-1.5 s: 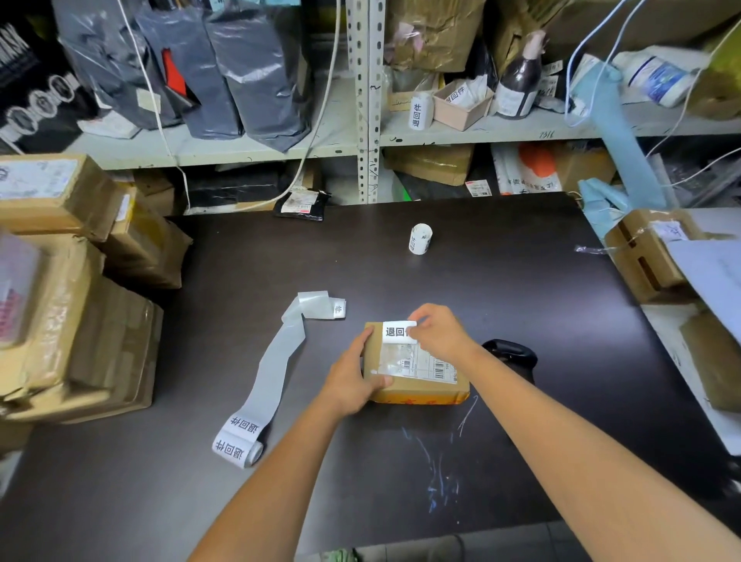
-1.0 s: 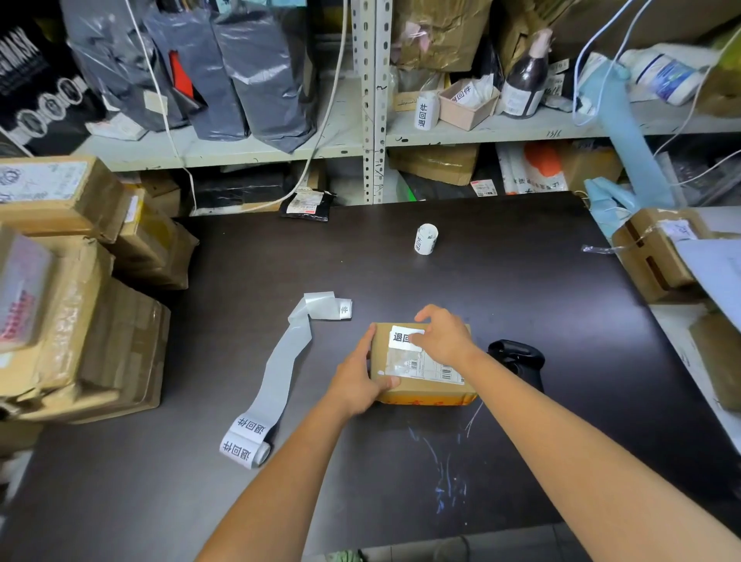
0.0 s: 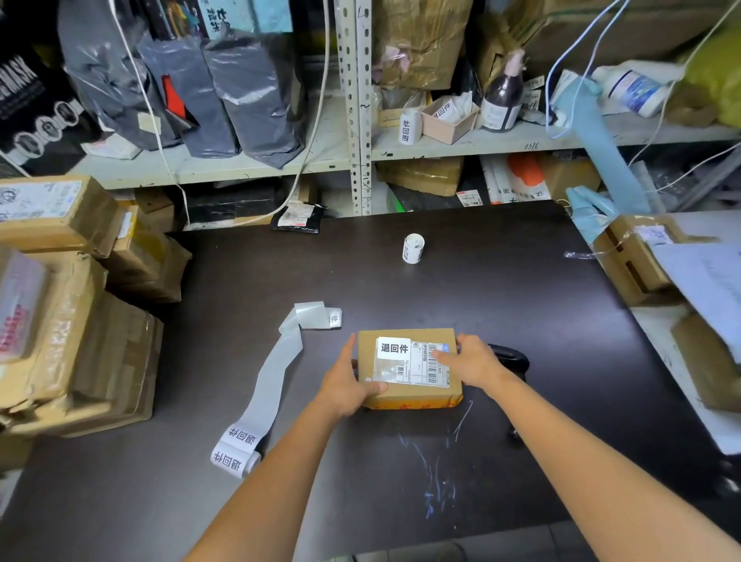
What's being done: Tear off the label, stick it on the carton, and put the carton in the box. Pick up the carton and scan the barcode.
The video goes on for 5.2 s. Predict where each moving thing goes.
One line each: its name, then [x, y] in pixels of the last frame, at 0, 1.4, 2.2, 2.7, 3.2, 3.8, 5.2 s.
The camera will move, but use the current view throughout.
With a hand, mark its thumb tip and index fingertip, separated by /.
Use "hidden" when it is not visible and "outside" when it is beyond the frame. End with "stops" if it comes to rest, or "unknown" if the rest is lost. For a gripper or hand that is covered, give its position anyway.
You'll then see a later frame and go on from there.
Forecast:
small brown carton with orange tape: [409, 369] hidden outside outside outside outside hidden
white return sticker: [394, 349] hidden outside outside outside outside hidden

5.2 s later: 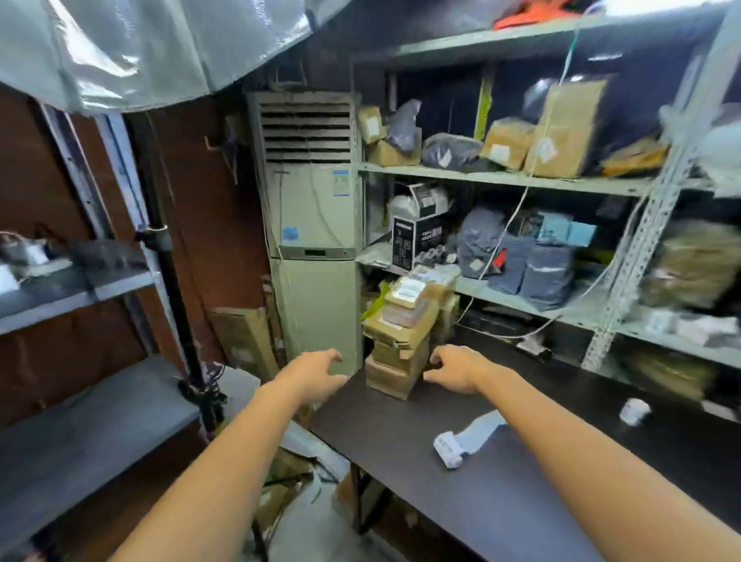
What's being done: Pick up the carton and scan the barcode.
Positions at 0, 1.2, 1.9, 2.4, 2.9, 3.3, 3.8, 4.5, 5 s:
small narrow carton with white shipping label: [405, 301] [408, 291] [557, 361] [600, 451] [601, 450] [600, 443] [602, 449] stops
black handheld barcode scanner: hidden hidden hidden [722, 533] [722, 533] [705, 530] [703, 534] [653, 460] [644, 456]
left hand: [347, 375]/[343, 358] [400, 299]/[392, 291] [543, 379]/[536, 360] [580, 467]/[574, 446] [580, 462]/[584, 429] [577, 461]/[584, 423] [577, 463]/[584, 426] [578, 464]/[588, 437] [576, 465]/[586, 437]
right hand: [422, 375]/[432, 364] [418, 292]/[425, 284] [562, 371]/[573, 364] [613, 467]/[610, 453] [610, 466]/[609, 452] [700, 524]/[733, 535] [694, 556]/[716, 561] [635, 462]/[647, 474] [628, 459]/[637, 471]

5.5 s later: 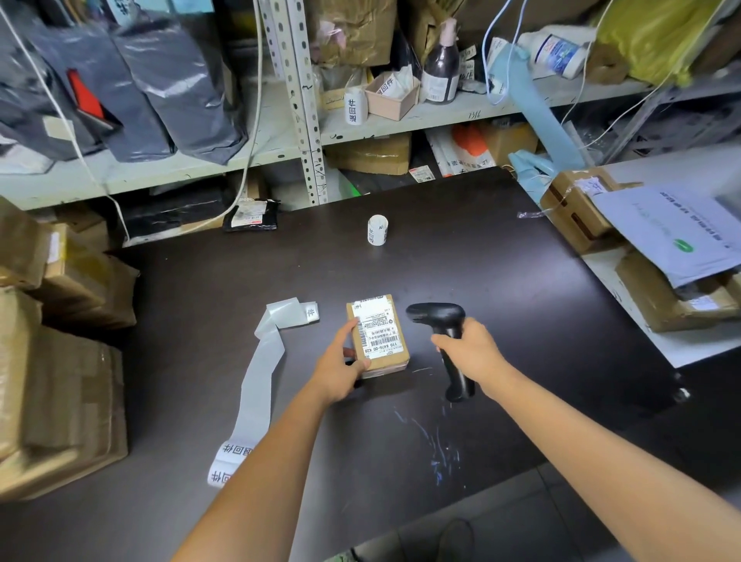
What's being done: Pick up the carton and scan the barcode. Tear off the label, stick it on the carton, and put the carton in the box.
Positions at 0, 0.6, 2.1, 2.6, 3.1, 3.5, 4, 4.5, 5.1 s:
black handheld barcode scanner: [446, 337] [459, 351] [466, 366] stops
unrolled strip of white labels: [257, 386] [257, 386] [252, 371] [239, 354] [238, 367] [247, 381] stops
white return sticker: [237, 450] [237, 450] [234, 410] [216, 393] [262, 346] [350, 306] [371, 302] [365, 308] [361, 313]
white return sticker: [221, 476] [221, 476] [237, 438] [236, 406] [222, 424] [203, 453] stops
left hand: [366, 362]/[357, 318] [366, 361]/[358, 320] [228, 433]/[229, 421] [223, 401]/[225, 403] [207, 414]/[210, 402] [309, 353]/[304, 337] [365, 359]/[348, 325] [365, 359]/[347, 326] [364, 367]/[344, 333]
right hand: [435, 339]/[441, 335] [452, 351]/[459, 348] [256, 395]/[253, 387] [227, 389]/[227, 396] [276, 325]/[276, 334] [360, 291]/[372, 306] [384, 302]/[383, 304] [368, 305]/[375, 302] [374, 327]/[378, 302]

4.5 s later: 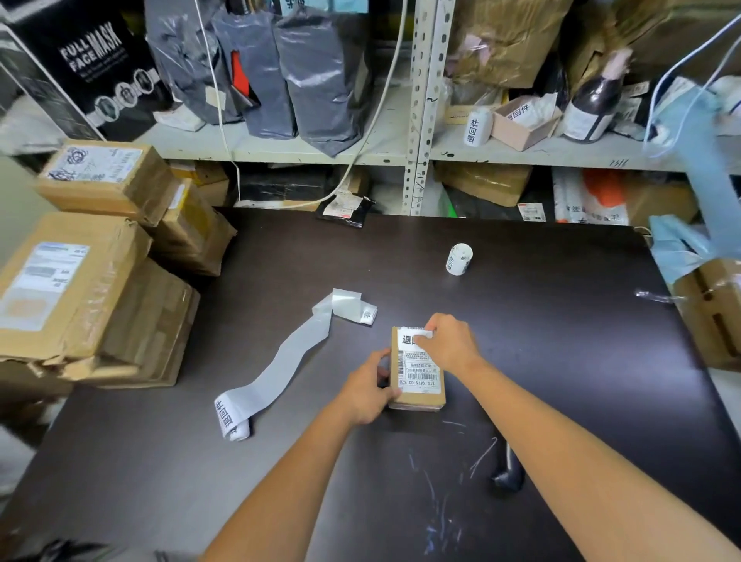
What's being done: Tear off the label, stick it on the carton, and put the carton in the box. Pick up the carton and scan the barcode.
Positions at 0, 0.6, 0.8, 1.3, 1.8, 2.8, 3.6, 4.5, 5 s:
small narrow carton with white shipping label: [417, 369] [407, 374] [345, 400] outside hidden outside outside outside hidden
white return sticker: [413, 340] [406, 346] [330, 371] outside outside outside outside outside hidden
left hand: [396, 391]/[391, 349] [391, 399]/[384, 356] [336, 429]/[315, 385] outside outside outside outside outside outside
right hand: [419, 336]/[428, 336] [417, 361]/[431, 335] [353, 381]/[360, 368] outside outside outside outside outside outside

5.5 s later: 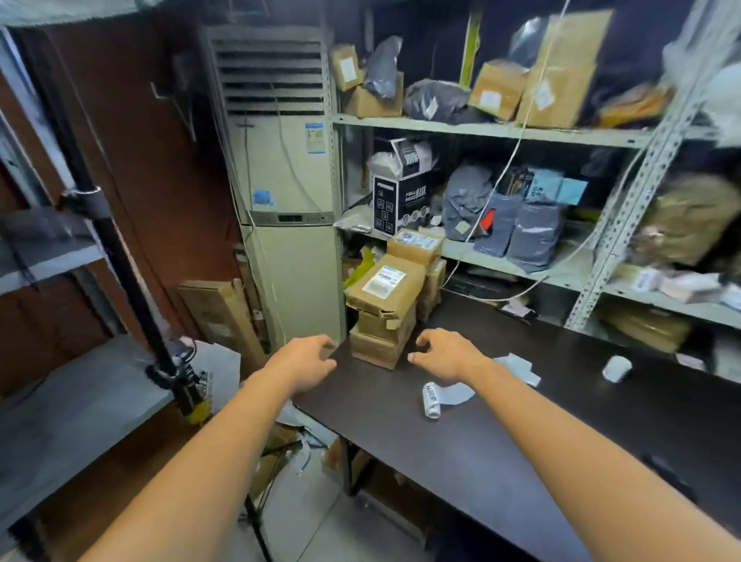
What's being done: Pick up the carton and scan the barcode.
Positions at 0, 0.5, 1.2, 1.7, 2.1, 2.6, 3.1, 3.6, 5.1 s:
flat brown carton with torn corner: [386, 286] [386, 286] [392, 284] [414, 272] [521, 333] [551, 424] stops
black handheld barcode scanner: [669, 477] [669, 477] [669, 477] [669, 477] [669, 477] [669, 477] [653, 466] [645, 479] [586, 416]
left hand: [335, 358]/[333, 344] [378, 304]/[377, 296] [373, 283]/[366, 272] [396, 276]/[388, 260] [502, 340]/[489, 315] [533, 431]/[516, 404] [526, 434]/[517, 410] stops
right hand: [408, 355]/[417, 346] [437, 311]/[445, 306] [403, 288]/[418, 284] [426, 282]/[439, 270] [535, 347]/[550, 330] [579, 443]/[584, 428] [642, 454]/[660, 452] [634, 483]/[648, 488] [573, 403]/[582, 419]

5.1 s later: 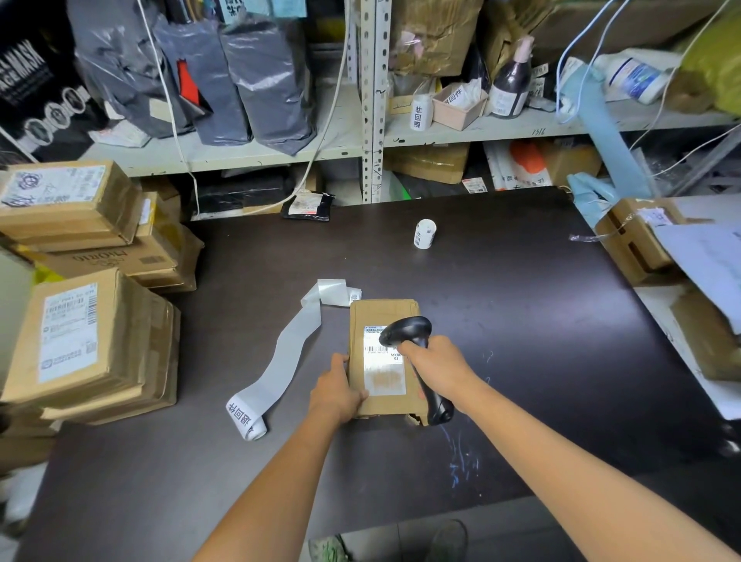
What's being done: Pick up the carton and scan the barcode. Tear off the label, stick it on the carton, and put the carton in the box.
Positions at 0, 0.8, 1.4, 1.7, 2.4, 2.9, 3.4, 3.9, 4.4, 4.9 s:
black handheld barcode scanner: [418, 353] [466, 359] [477, 367] [479, 376] [467, 367] stops
unrolled strip of white labels: [286, 357] [286, 357] [286, 357] [286, 357] [289, 358] [285, 342] [279, 331] [279, 333] [260, 348] [285, 335]
white return sticker: [239, 414] [239, 414] [239, 414] [239, 414] [241, 415] [268, 368] [255, 384] [256, 388] [279, 361] [372, 343]
left hand: [367, 391]/[349, 363] [366, 391]/[349, 363] [366, 391]/[350, 364] [350, 383]/[340, 363] [230, 418]/[228, 413] [250, 388]/[250, 387] [246, 380]/[254, 376] [246, 385]/[250, 383] [228, 403]/[233, 397] [317, 365]/[317, 348]
right hand: [401, 347]/[415, 362] [455, 357]/[458, 352] [472, 362]/[488, 361] [464, 332]/[470, 324] [262, 397]/[272, 409] [281, 358]/[287, 355] [254, 367]/[251, 371] [256, 372]/[249, 379] [292, 346]/[284, 342] [384, 338]/[387, 348]

